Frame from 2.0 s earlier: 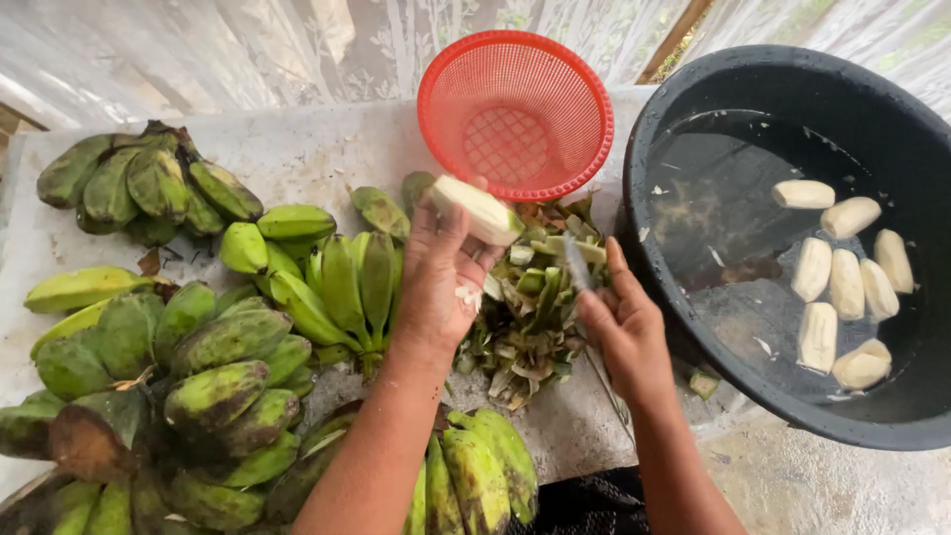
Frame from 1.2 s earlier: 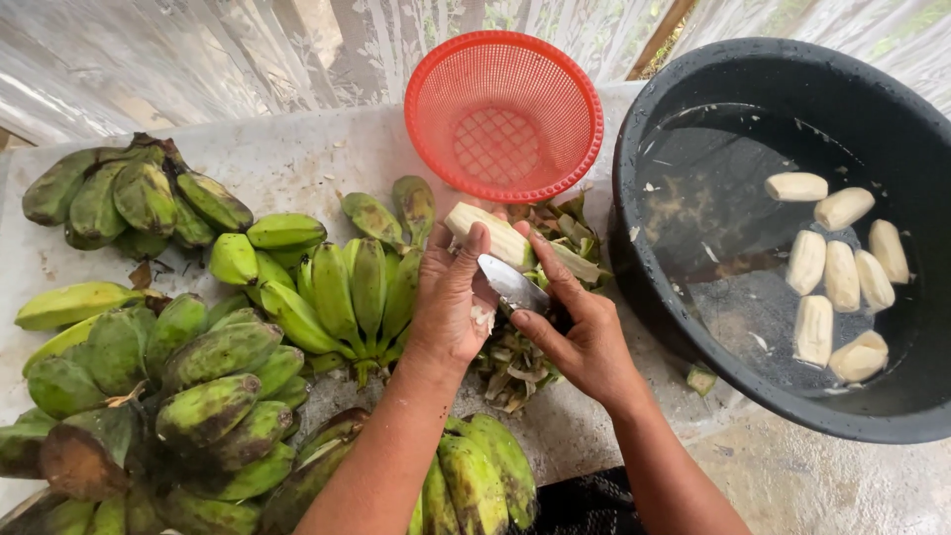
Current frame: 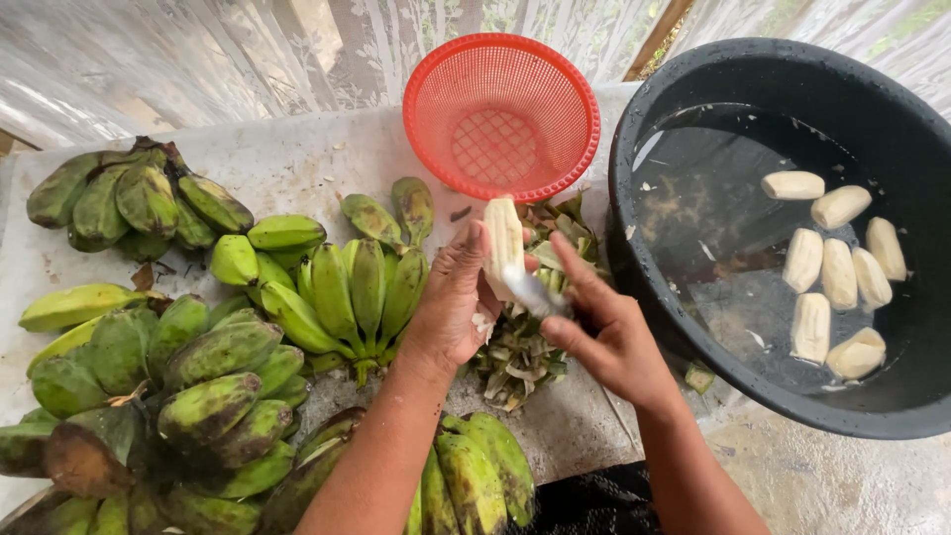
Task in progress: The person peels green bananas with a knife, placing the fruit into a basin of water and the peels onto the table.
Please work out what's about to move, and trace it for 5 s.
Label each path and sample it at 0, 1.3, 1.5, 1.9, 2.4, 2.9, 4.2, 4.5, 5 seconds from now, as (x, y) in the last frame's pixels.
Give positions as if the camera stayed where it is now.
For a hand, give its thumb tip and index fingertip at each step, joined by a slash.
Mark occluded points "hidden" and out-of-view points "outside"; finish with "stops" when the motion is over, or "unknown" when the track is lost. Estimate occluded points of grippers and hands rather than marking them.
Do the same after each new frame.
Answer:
peeled banana: (504, 242) (500, 258) (505, 268) (505, 274) (500, 269) (495, 258) (489, 259) stops
kitchen knife: (538, 296) (568, 261) (558, 251) (558, 259) (550, 259) (515, 293) (522, 279) (529, 271) (506, 301)
left hand: (469, 229)/(509, 213) (480, 226)/(513, 220) (490, 237)/(523, 231) (498, 245)/(524, 239) (486, 237)/(516, 230) (478, 232)/(507, 212) (482, 235)/(497, 208) stops
right hand: (543, 327)/(560, 240) (577, 276)/(569, 286) (569, 268)/(567, 281) (569, 277)/(561, 285) (555, 275)/(560, 286) (526, 312)/(527, 312) (519, 303)/(538, 305) (535, 287)/(547, 301) (512, 317)/(523, 317)

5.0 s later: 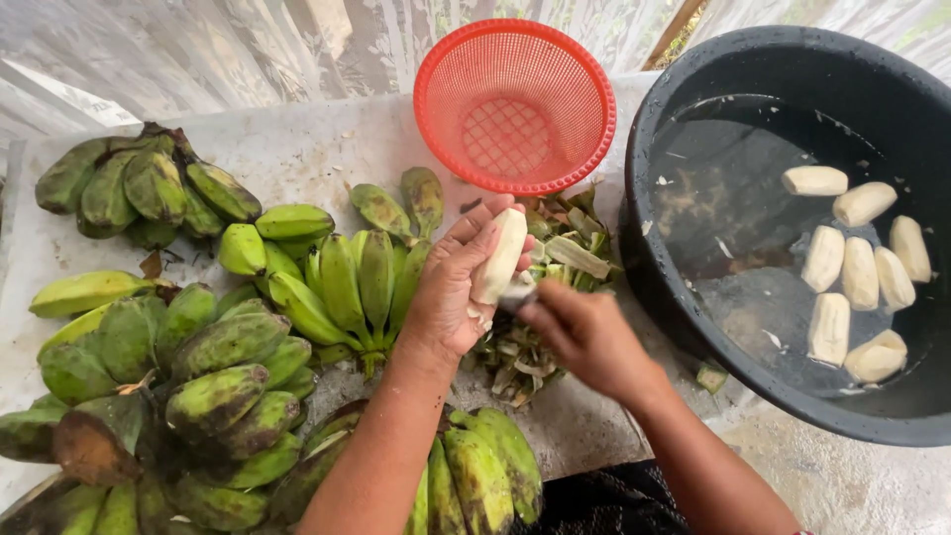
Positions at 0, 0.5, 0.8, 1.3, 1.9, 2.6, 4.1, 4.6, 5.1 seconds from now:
peeled banana: (499, 254) (505, 242) (495, 253) (496, 255) (491, 252) (508, 231) (517, 250) (515, 239) (511, 242)
kitchen knife: (517, 296) (526, 279) (553, 250) (517, 281) (507, 290) (532, 288) (565, 235) (513, 285) (502, 294)
left hand: (490, 228)/(506, 203) (477, 214)/(507, 205) (485, 225)/(511, 207) (486, 229)/(507, 200) (482, 220)/(492, 202) (487, 215)/(515, 198) (482, 221)/(527, 216) (487, 217)/(520, 199) (486, 218)/(518, 202)
right hand: (523, 313)/(534, 312) (536, 294)/(540, 300) (556, 265)/(557, 282) (517, 303)/(541, 302) (521, 312)/(542, 306) (545, 302)/(540, 319) (571, 252)/(565, 272) (520, 300)/(531, 304) (502, 309)/(517, 307)

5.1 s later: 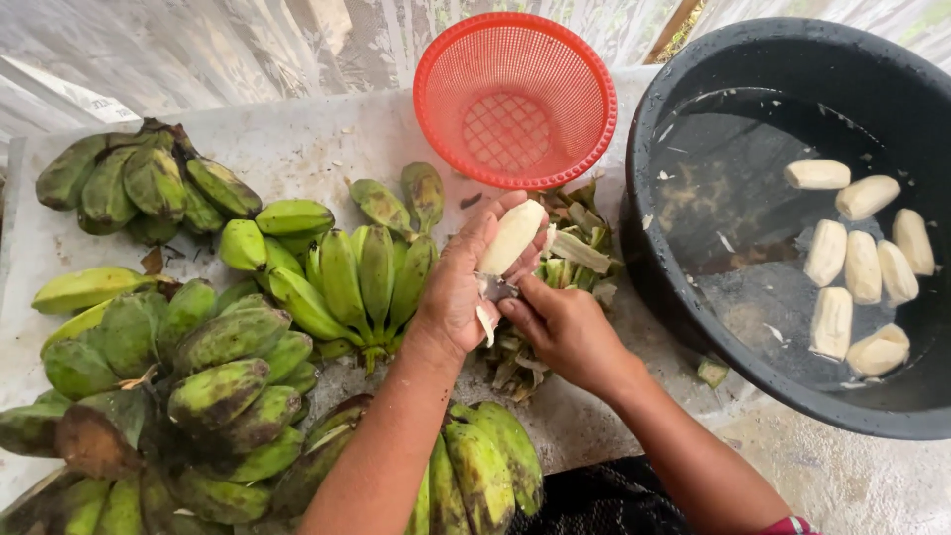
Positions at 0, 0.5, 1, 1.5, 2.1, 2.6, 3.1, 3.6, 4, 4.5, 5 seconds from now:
kitchen knife: (502, 290) (522, 264) (556, 216) (527, 244) (513, 269) (501, 269) (522, 253) (539, 238) (572, 230) (556, 233) (565, 219)
left hand: (486, 214)/(518, 197) (488, 215)/(523, 199) (498, 224)/(522, 206) (489, 220)/(517, 199) (465, 209)/(503, 192) (484, 214)/(514, 199) (481, 212)/(509, 188) (479, 217)/(510, 199) (497, 223)/(516, 198) (497, 227)/(522, 198) (474, 212)/(518, 199)
right hand: (502, 305)/(517, 303) (527, 279)/(537, 284) (555, 235)/(556, 255) (530, 261)/(531, 262) (520, 286)/(522, 286) (507, 287)/(507, 267) (525, 270)/(542, 273) (541, 258)/(547, 269) (573, 246)/(569, 268) (556, 248)/(559, 273) (565, 235)/(562, 257)

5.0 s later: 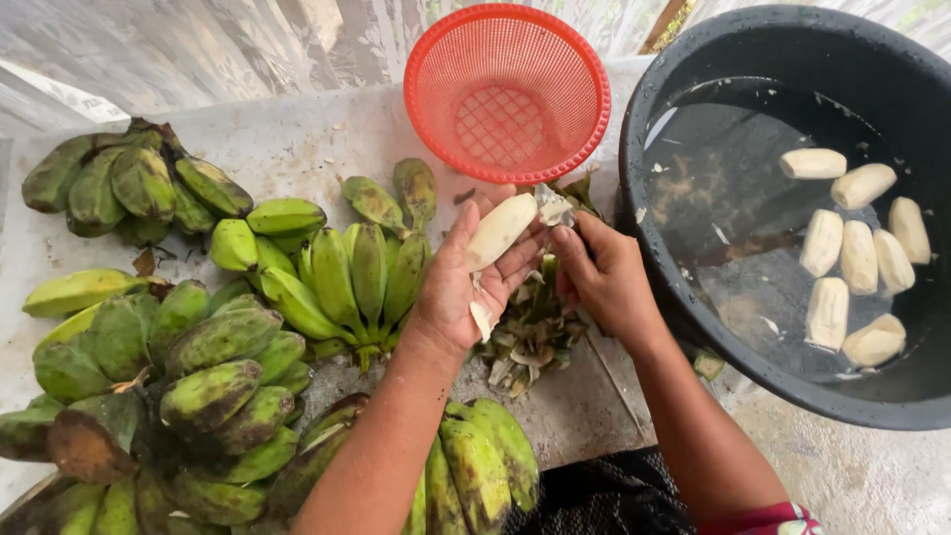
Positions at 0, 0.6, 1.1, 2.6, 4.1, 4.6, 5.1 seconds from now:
peeled banana: (499, 232) (503, 237) (508, 228) (561, 260) (804, 260) stops
kitchen knife: (557, 213) (516, 257) (569, 298) (574, 279) (455, 169) (405, 164) (489, 314)
blotchy green banana: (415, 189) (415, 189) (415, 189) (415, 189) (415, 189) (419, 197) (467, 278)
left hand: (465, 207)/(510, 193) (474, 214)/(510, 199) (481, 212)/(504, 183) (544, 291)/(552, 239) (388, 202)/(384, 176) (399, 182)/(357, 146) (368, 174)/(359, 165)
right hand: (558, 229)/(555, 250) (521, 276)/(526, 259) (569, 287)/(543, 275) (581, 308)/(576, 242) (454, 209)/(462, 164) (393, 183)/(416, 137) (438, 315)/(475, 234)

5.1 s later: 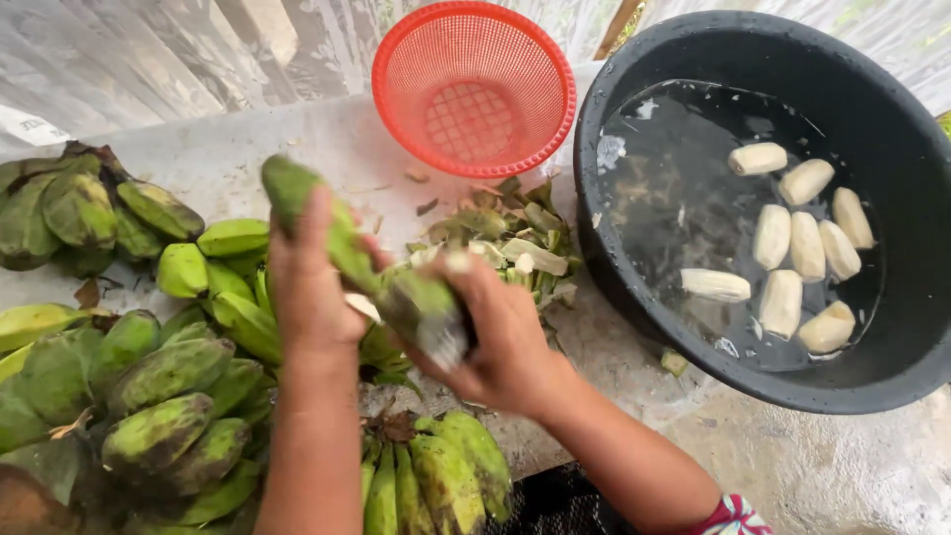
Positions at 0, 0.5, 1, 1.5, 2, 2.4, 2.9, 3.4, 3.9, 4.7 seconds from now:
kitchen knife: (443, 336) (556, 275) (544, 316) (501, 308) (493, 287) (543, 285) (480, 281) (509, 210) (550, 280) (590, 290)
blotchy green banana: (416, 302) (514, 254) (488, 284) (479, 271) (492, 263) (431, 232) (456, 230) (467, 213) (476, 225) (457, 224)
single green banana: (316, 220) (321, 369) stops
left hand: (317, 196)/(310, 186) (473, 290)/(463, 183) (497, 327)/(500, 252) (490, 293)/(475, 256) (491, 293)/(468, 258) (465, 230)/(453, 203) (424, 230)/(455, 215) (461, 218)/(466, 196) (450, 188)/(485, 192) (455, 206)/(476, 196)
right hand: (392, 338)/(423, 256) (510, 279)/(514, 241) (524, 347)/(519, 281) (507, 341)/(498, 252) (501, 309)/(502, 249) (536, 256)/(519, 221) (479, 314)/(514, 225) (499, 232)/(501, 209) (579, 238)/(553, 298) (576, 310)/(537, 274)

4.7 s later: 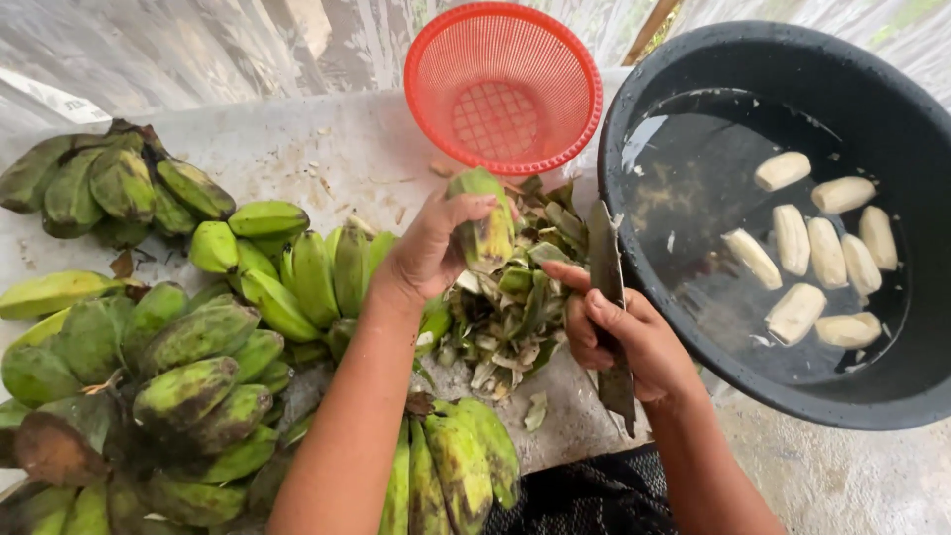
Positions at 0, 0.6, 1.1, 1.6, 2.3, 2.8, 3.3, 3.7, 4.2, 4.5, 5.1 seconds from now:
kitchen knife: (608, 290) (473, 256) (537, 362) (484, 423) (567, 263) (505, 248) (503, 246) (494, 235) (512, 255) (501, 228) (528, 246)
blotchy green banana: (481, 218) (422, 196) (432, 183) (408, 142) (493, 171) (489, 189) (476, 191) (476, 192) (477, 200) (488, 201) (494, 205)
dark-spotted green banana bunch: (419, 464) (419, 464) (419, 464) (407, 451) (399, 422) stops
left hand: (481, 201)/(500, 192) (408, 174)/(432, 165) (420, 166)/(448, 155) (399, 121)/(411, 100) (491, 151)/(495, 143) (454, 155)/(476, 139) (438, 155)/(475, 148) (437, 156)/(468, 147) (440, 164)/(468, 150) (450, 170)/(477, 152) (461, 169)/(485, 162)
right hand: (593, 308)/(555, 273) (473, 279)/(478, 233) (527, 414)/(524, 328) (490, 477)/(480, 395) (558, 254)/(557, 203) (504, 281)/(516, 197) (505, 271)/(499, 201) (501, 264)/(501, 207) (513, 260)/(508, 208) (514, 253)/(507, 200) (542, 236)/(519, 211)

